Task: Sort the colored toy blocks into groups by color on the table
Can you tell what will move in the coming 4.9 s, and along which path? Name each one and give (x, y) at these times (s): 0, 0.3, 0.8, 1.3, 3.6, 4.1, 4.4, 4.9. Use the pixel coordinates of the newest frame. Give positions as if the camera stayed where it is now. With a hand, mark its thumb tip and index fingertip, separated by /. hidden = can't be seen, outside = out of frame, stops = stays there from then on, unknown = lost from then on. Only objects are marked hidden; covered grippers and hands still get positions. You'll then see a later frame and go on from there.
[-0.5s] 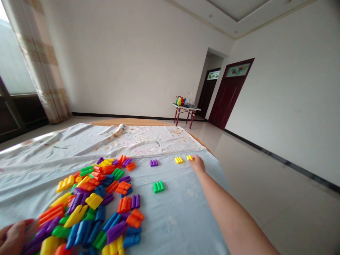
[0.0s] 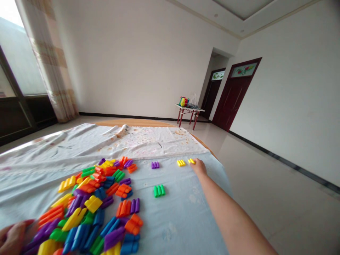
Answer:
orange toy block: (124, 191) (124, 191) (124, 196) (125, 202) (188, 180) (197, 175) (196, 178) (198, 180)
right hand: (192, 164)/(193, 162) (191, 160)/(192, 158) (122, 194)/(118, 189) (113, 215)/(104, 207) (187, 181)/(188, 174) (197, 179)/(198, 171) (198, 181)/(199, 173) (150, 197)/(145, 194)

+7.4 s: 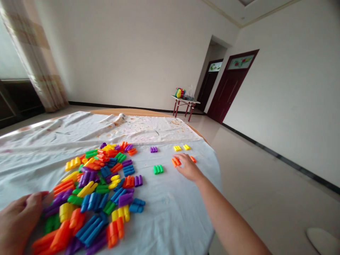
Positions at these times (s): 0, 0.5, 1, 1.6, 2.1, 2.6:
orange toy block: (176, 161) (191, 159) stops
right hand: (179, 167)/(172, 157) (195, 160)/(189, 155) (193, 160)/(187, 153) outside/(89, 225) (105, 213)/(105, 194) (69, 249)/(55, 236)

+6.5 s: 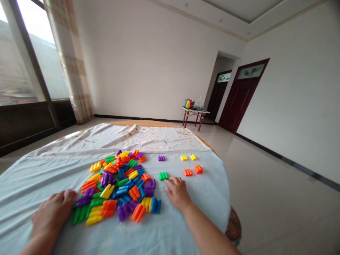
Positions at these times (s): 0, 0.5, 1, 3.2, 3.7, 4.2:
blue toy block: (156, 205) (156, 205) (156, 205) (156, 205) (158, 205) (133, 208)
right hand: (167, 187)/(164, 181) (167, 187)/(165, 181) (164, 189)/(162, 182) (180, 203)/(176, 190) (158, 217)/(155, 197) (128, 222)/(126, 200)

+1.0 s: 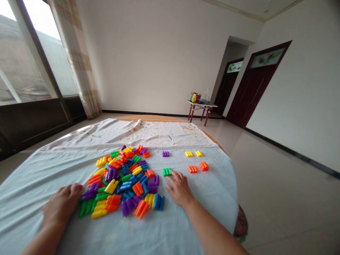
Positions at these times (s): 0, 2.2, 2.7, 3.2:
blue toy block: (159, 203) (159, 203) (161, 202) (136, 204)
right hand: (167, 185)/(165, 178) (184, 200)/(179, 187) (161, 214)/(158, 194) (130, 218)/(129, 196)

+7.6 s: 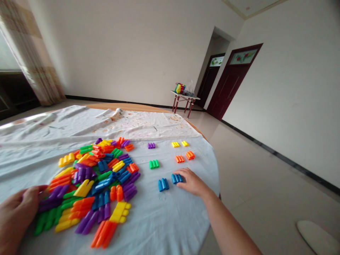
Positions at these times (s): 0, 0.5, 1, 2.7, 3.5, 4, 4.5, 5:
orange toy block: (116, 193) (116, 193) (116, 193) (109, 205) (190, 154) stops
right hand: (179, 185)/(173, 174) (165, 191)/(160, 180) (143, 189)/(139, 180) (108, 219)/(103, 198) (194, 157)/(188, 149) (182, 154)/(177, 147) (110, 191)/(103, 180) (127, 195)/(115, 197)

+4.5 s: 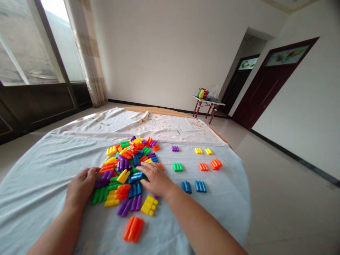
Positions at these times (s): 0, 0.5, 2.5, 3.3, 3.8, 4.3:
blue toy block: hidden (150, 185) (208, 184) stops
right hand: (142, 182)/(137, 171) (156, 189)/(147, 188) (205, 194)/(200, 180) (188, 194)/(184, 181) (181, 193)/(177, 179) (179, 189)/(175, 178)

